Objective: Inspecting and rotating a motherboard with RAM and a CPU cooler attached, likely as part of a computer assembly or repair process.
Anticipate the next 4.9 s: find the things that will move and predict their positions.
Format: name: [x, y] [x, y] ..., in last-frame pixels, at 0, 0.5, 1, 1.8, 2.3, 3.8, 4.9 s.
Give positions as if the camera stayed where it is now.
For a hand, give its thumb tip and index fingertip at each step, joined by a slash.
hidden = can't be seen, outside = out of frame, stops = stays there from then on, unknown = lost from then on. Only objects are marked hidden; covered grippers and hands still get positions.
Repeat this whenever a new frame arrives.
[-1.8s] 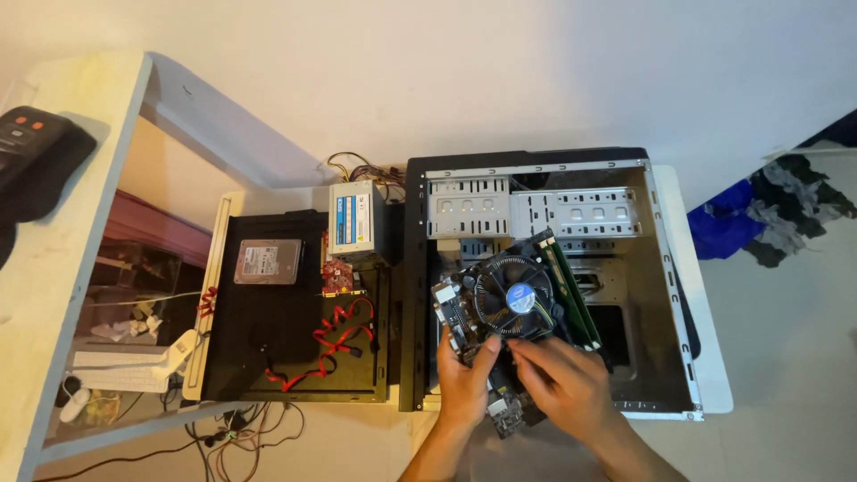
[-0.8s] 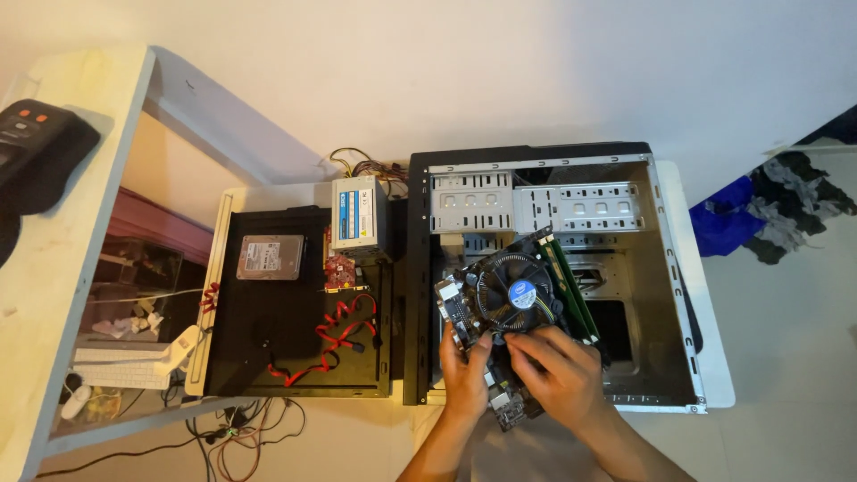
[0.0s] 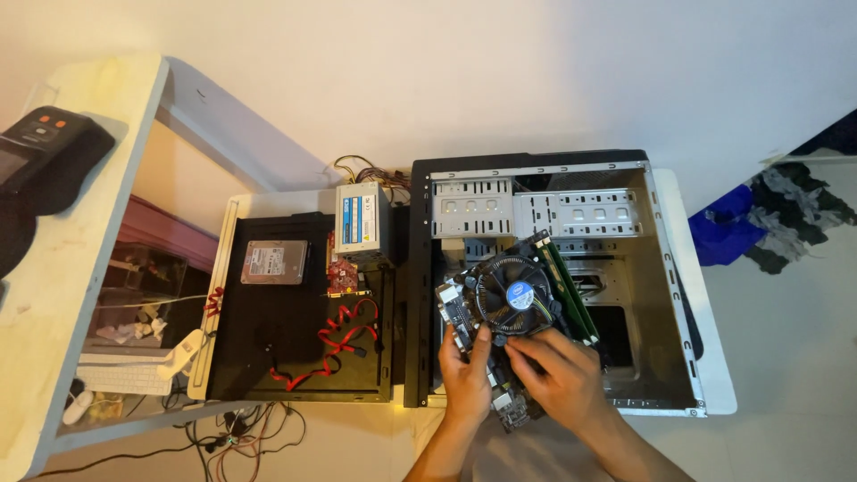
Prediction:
black motherboard with CPU cooler and RAM: [521, 327] [520, 330] [516, 334] [523, 332] [523, 328] [505, 311] [493, 306]
left hand: [482, 328]/[477, 313] [474, 322]/[471, 313] [471, 324]/[445, 319] [485, 354]/[494, 351] [504, 363]/[485, 319] [480, 341]/[473, 300] [470, 335]/[466, 293]
right hand: [509, 348]/[513, 339] [506, 372]/[500, 337] [588, 314]/[585, 290] [595, 312]/[610, 286] [526, 338]/[534, 320] [501, 311]/[500, 306] [484, 301]/[487, 297]

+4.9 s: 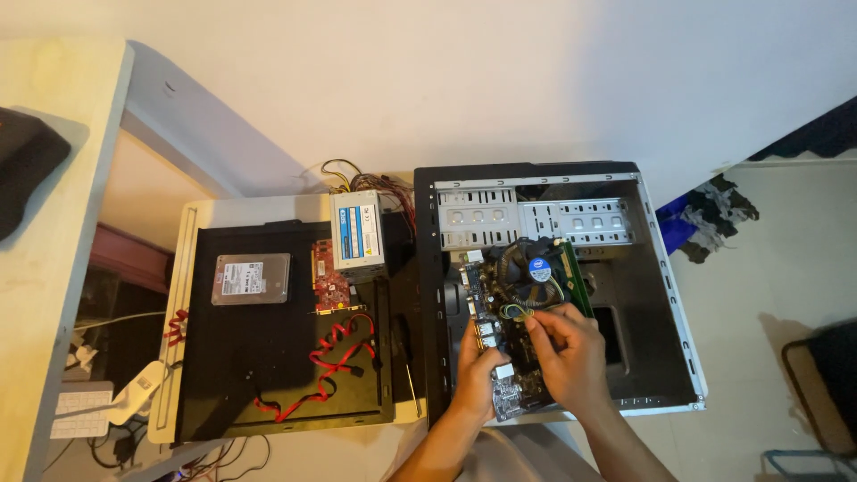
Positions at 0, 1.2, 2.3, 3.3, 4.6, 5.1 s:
black motherboard with CPU cooler and RAM: [530, 325] [523, 325] [526, 332] [520, 337] [511, 327] [510, 331]
left hand: [506, 356]/[491, 311] [495, 355]/[482, 312] [458, 346]/[464, 342] [478, 342]/[474, 319] [500, 346]/[492, 320] [498, 348]/[487, 319]
right hand: [529, 323]/[527, 318] [514, 326]/[515, 317] [578, 363]/[561, 330] [576, 357]/[558, 329] [522, 349]/[584, 278] [520, 348]/[576, 280]

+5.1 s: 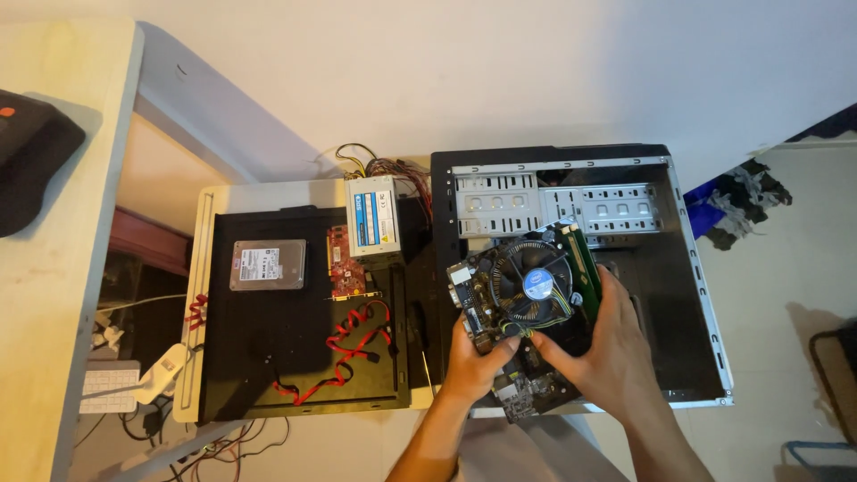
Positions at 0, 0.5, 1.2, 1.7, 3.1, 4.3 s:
left hand: [515, 337]/[504, 308] [516, 338]/[504, 310] [516, 334]/[504, 307] [496, 329]/[476, 306] [504, 340]/[490, 312] [468, 337]/[469, 318]
right hand: [538, 339]/[599, 268] [537, 340]/[600, 270] [531, 338]/[591, 268] [568, 320]/[603, 259] [560, 342]/[584, 289] [668, 294]/[610, 289]

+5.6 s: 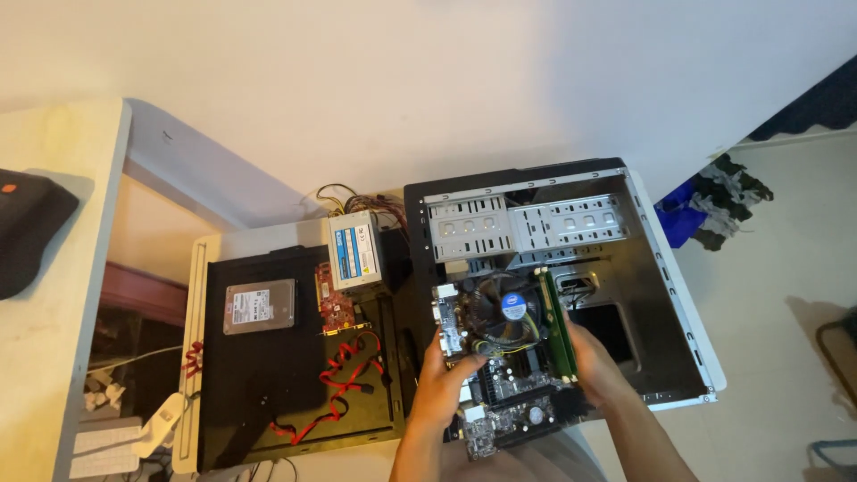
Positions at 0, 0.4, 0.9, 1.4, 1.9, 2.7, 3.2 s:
black motherboard with CPU cooler and RAM: [512, 359] [522, 364] [551, 351] [563, 341] [546, 334] [518, 333] [502, 354]
left hand: [482, 358]/[462, 320] [500, 370]/[490, 317] [526, 395]/[519, 323] [541, 389]/[535, 326] [501, 388]/[487, 327] [426, 339]/[464, 321] [463, 349]/[447, 326]
right hand: [567, 312]/[539, 333] [572, 315]/[541, 318] [580, 336]/[545, 331] [582, 324]/[560, 316] [604, 314]/[593, 304] [565, 334]/[566, 297] [550, 351]/[540, 309]

